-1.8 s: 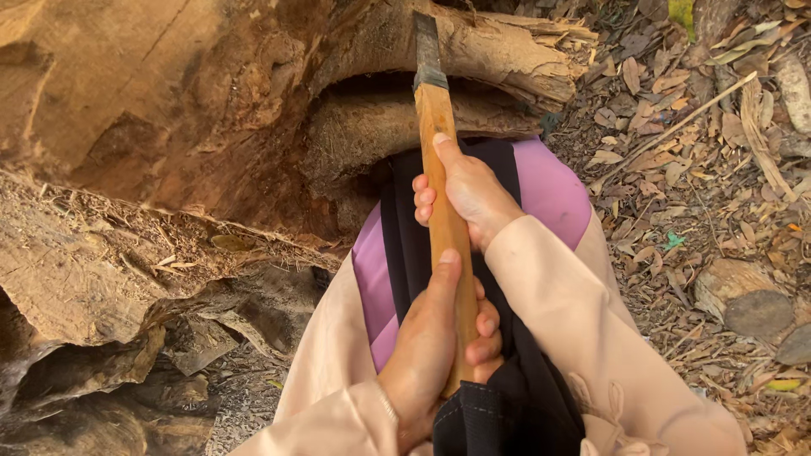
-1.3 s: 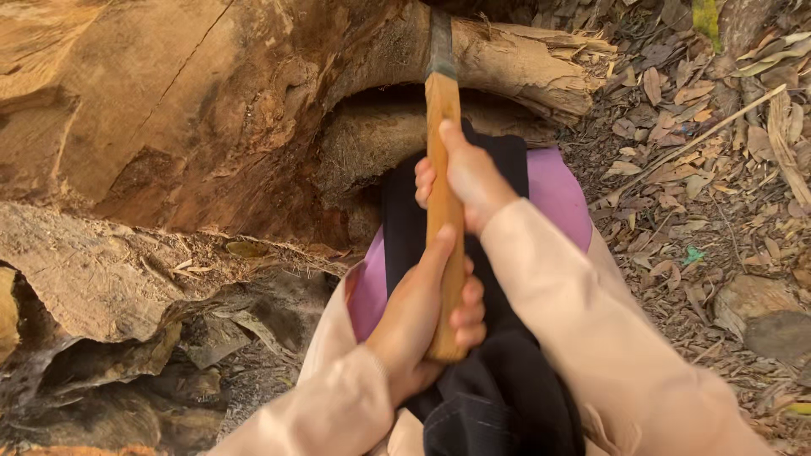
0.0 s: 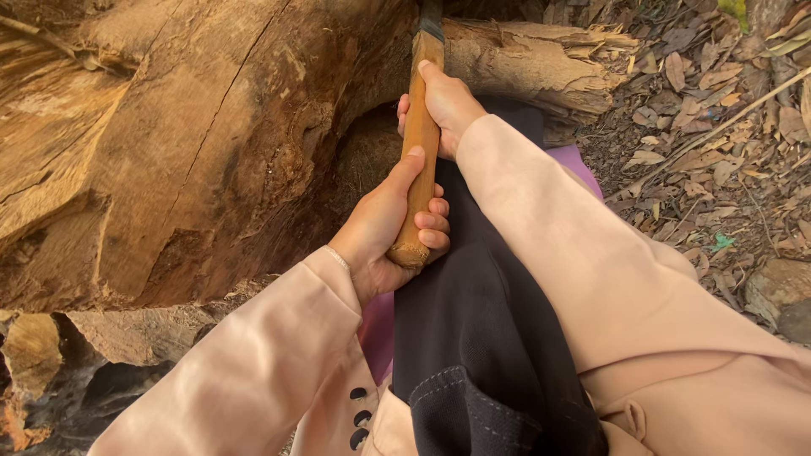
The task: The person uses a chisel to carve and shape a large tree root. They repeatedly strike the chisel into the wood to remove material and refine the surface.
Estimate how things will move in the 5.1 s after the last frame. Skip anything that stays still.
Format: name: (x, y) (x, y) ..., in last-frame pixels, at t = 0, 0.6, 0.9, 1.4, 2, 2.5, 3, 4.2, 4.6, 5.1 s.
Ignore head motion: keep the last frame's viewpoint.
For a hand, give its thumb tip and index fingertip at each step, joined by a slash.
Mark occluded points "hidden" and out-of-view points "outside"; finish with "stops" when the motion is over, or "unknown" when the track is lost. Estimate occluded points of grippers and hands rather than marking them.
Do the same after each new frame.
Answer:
wooden-handled chisel: (422, 133) (378, 229) (345, 258) (399, 241) (408, 222) (408, 233) (397, 213) (433, 124) (412, 219) (418, 125)
left hand: (413, 150)/(431, 191) (356, 285)/(382, 329) (317, 311)/(346, 356) (393, 305)/(413, 348) (401, 269)/(421, 314) (410, 279)/(424, 326) (384, 261)/(409, 305) (440, 145)/(453, 169) (404, 265)/(427, 309) (413, 141)/(431, 187)
right hand: (426, 60)/(413, 84) (398, 136)/(374, 163) (377, 155)/(349, 179) (410, 145)/(389, 174) (423, 128)/(403, 144) (416, 136)/(399, 155) (410, 117)/(390, 135) (429, 50)/(415, 76) (429, 126)/(407, 146) (427, 57)/(414, 73)

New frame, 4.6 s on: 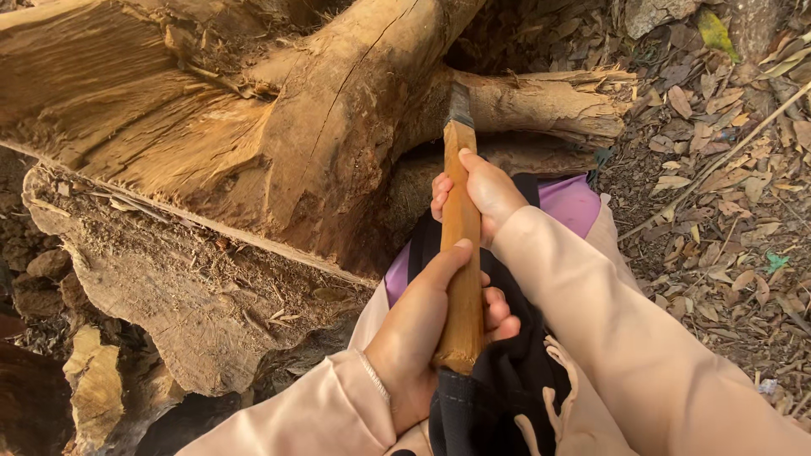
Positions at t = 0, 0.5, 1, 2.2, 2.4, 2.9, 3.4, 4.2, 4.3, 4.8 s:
wooden-handled chisel: (460, 218) (455, 151) (476, 167) (487, 182) (483, 192) (514, 198) (528, 153) (638, 123) (652, 108) (530, 86)
left hand: (461, 240)/(484, 281) (456, 153)/(474, 188) (486, 167)/(507, 200) (498, 191)/(519, 222) (497, 205)/(517, 235) (528, 215)/(547, 245) (554, 151)/(576, 170) (709, 109)/(744, 136) (718, 89)/(776, 104) (555, 64)/(575, 66)
right hand: (465, 149)/(448, 167) (456, 103)/(446, 117) (470, 115)/(457, 133) (475, 119)/(457, 133) (476, 128)/(458, 141) (503, 136)/(486, 146) (502, 108)/(489, 120) (569, 90)/(563, 109) (576, 76)/(577, 108) (492, 68)/(500, 91)

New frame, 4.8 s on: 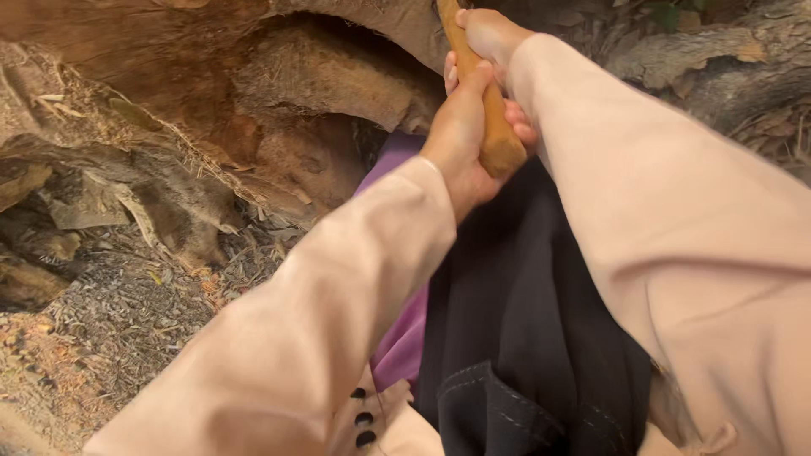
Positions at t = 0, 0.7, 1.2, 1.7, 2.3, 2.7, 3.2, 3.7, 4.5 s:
wooden-handled chisel: (471, 66) (639, 167) (639, 154) (650, 210) (573, 167) (602, 212) (504, 218) (554, 157) (541, 146)
left hand: (494, 62)/(511, 79) (705, 187)/(750, 228) (708, 157)/(757, 195) (704, 219)/(755, 270) (614, 194)/(640, 230) (650, 235)/(681, 273) (516, 253)/(523, 294) (553, 182)/(555, 220) (549, 147)/(580, 160)
right hand: (459, 15)/(451, 48) (580, 93)/(556, 140) (572, 85)/(563, 136) (587, 126)/(580, 173) (545, 103)/(536, 145) (560, 143)/(554, 182) (502, 158)/(487, 191) (577, 86)/(547, 110) (532, 106)/(522, 117)

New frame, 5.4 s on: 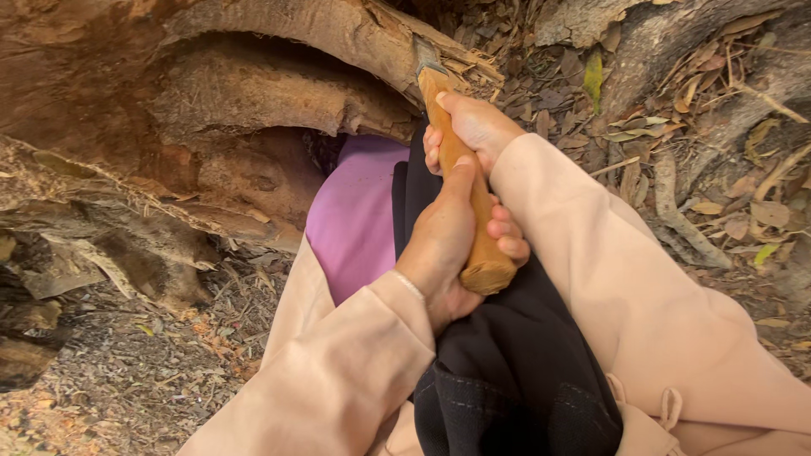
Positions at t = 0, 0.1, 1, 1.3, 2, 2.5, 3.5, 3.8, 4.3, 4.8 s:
wooden-handled chisel: (456, 155) (442, 167) (448, 168) (437, 112) (433, 104) (498, 157) (500, 87) (458, 127) (453, 165) (421, 184)
left hand: (463, 161)/(487, 190) (444, 177)/(469, 215) (439, 179)/(470, 215) (444, 112)/(468, 136) (439, 96)/(465, 120) (543, 153)/(558, 187) (511, 54)/(558, 92) (466, 118)/(500, 148) (468, 185)/(485, 214) (423, 230)/(452, 260)
right hand: (441, 95)/(434, 113) (434, 103)/(425, 124) (432, 106)/(430, 128) (427, 66)/(415, 88) (420, 57)/(412, 79) (448, 82)/(444, 126) (440, 35)/(447, 75) (423, 60)/(426, 92) (434, 93)/(425, 133) (411, 129)/(409, 157)

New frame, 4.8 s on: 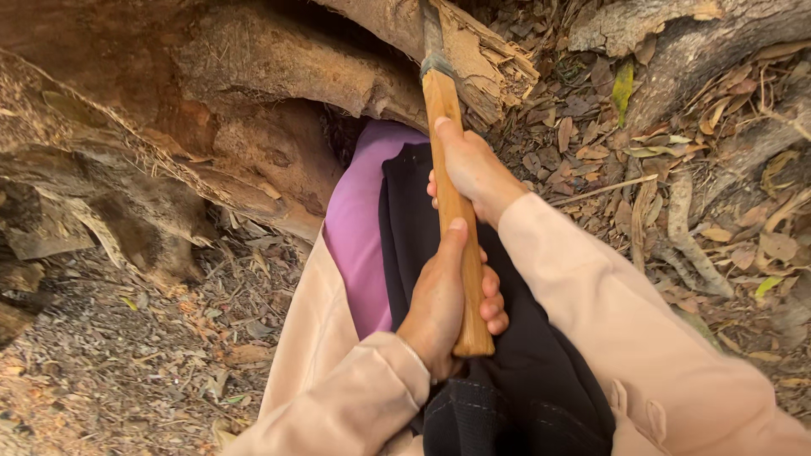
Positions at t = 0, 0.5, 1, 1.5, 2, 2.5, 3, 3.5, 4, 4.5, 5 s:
wooden-handled chisel: (451, 177) (460, 189) (436, 108) (437, 176) (410, 177) (442, 111) (453, 110) (448, 157) (448, 150) (425, 152) (461, 171)
left hand: (452, 224)/(478, 259) (468, 223)/(488, 255) (443, 115)/(465, 155) (428, 191)/(456, 224) (393, 193)/(414, 233) (427, 103)/(447, 121) (447, 115)/(464, 131) (432, 157)/(454, 194) (441, 142)/(467, 177) (417, 142)/(443, 185) (455, 179)/(475, 223)
right hand: (446, 119)/(438, 149) (453, 116)/(438, 148) (428, 37)/(417, 73) (439, 96)/(427, 136) (431, 99)/(415, 112) (444, 44)/(435, 60) (463, 54)/(451, 71) (454, 86)/(440, 102) (452, 82)/(443, 101) (437, 86)/(431, 105) (465, 100)/(451, 117)

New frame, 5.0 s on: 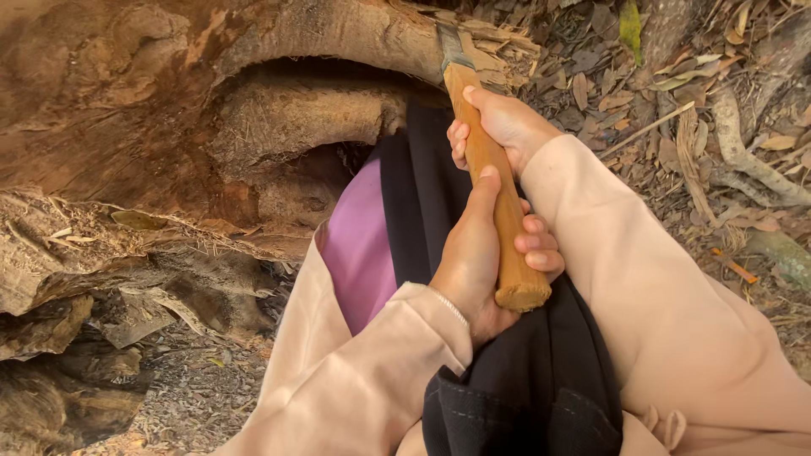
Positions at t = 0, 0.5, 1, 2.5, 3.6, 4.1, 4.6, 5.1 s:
wooden-handled chisel: (485, 161) (477, 158) (483, 154) (550, 118) (537, 102) (502, 132) (478, 126) (476, 136)
left hand: (484, 173)/(516, 210) (472, 172)/(505, 209) (475, 166)/(511, 202) (552, 108)/(604, 121) (545, 116)/(567, 146) (506, 137)/(530, 171) (517, 156)/(528, 183) (525, 168)/(531, 179)
right hand: (469, 90)/(459, 109) (463, 89)/(454, 109) (465, 86)/(459, 103) (489, 54)/(486, 89) (514, 27)/(499, 56) (482, 65)/(475, 84) (449, 61)/(446, 85) (429, 77)/(435, 95)

